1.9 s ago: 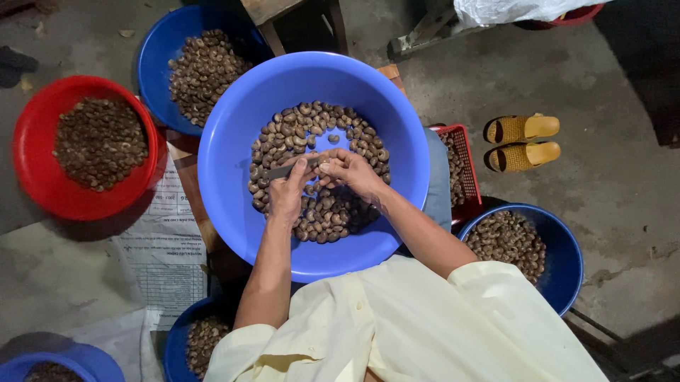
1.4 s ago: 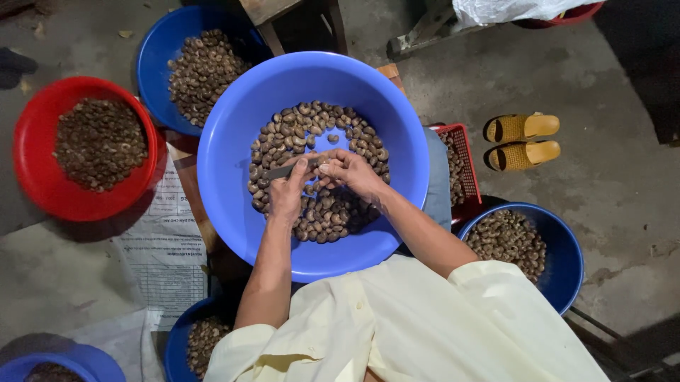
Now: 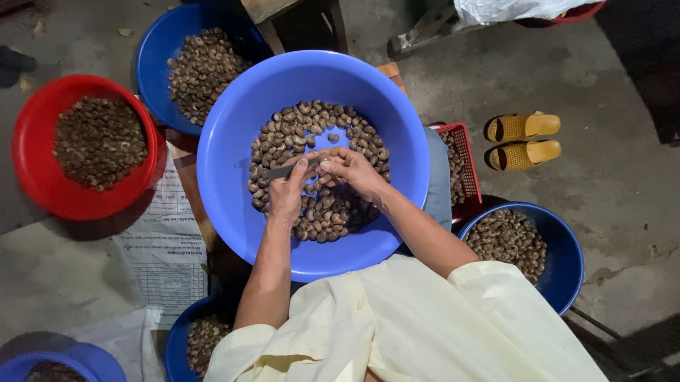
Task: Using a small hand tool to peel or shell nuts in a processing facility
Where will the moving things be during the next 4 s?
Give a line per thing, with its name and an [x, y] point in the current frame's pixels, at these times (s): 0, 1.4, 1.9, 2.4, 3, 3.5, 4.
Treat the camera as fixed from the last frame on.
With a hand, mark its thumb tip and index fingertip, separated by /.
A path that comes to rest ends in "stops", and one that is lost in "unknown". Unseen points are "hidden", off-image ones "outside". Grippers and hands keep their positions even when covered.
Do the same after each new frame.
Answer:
right hand: [322, 163]/[319, 153] [426, 146]/[431, 130] [497, 221]/[497, 223] [444, 215]/[449, 207] [364, 162]/[363, 146] [345, 188]/[342, 185] [326, 174]/[331, 167]

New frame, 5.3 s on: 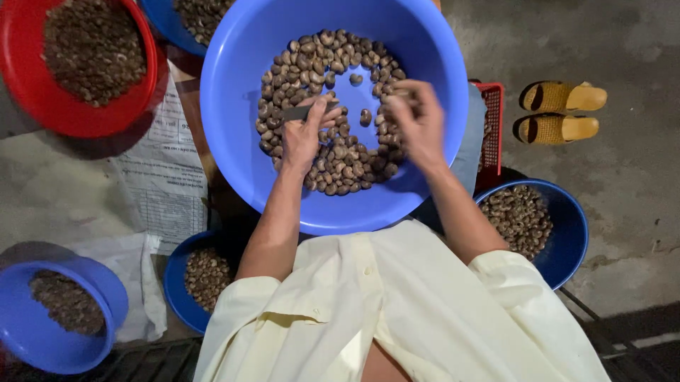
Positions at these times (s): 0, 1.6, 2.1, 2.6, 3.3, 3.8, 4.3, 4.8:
small flat metal peeling knife: [299, 112] [303, 112] [305, 111] [305, 112] [304, 112] [268, 112] [275, 111] [303, 114]
left hand: [323, 102]/[332, 96] [325, 110]/[328, 107] [324, 108]/[329, 105] [325, 109]/[328, 106] [325, 106]/[329, 103] [281, 97]/[285, 88] [291, 96]/[299, 88] [325, 105]/[332, 101]

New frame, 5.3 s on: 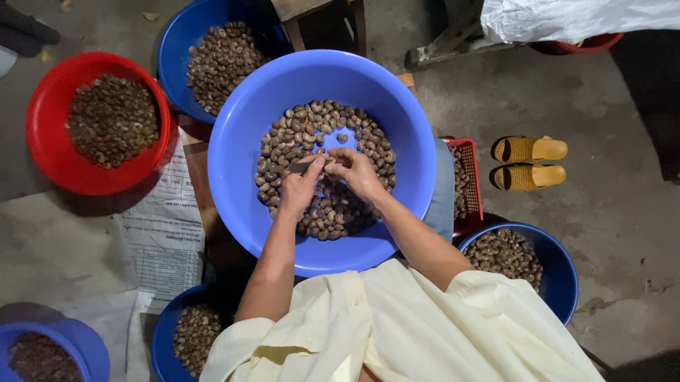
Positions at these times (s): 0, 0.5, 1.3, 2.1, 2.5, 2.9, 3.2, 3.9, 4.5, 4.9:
right hand: [328, 167]/[328, 151] [328, 167]/[329, 148] [331, 171]/[329, 157] [331, 176]/[331, 160] [329, 175]/[335, 164] [328, 163]/[329, 155] stops

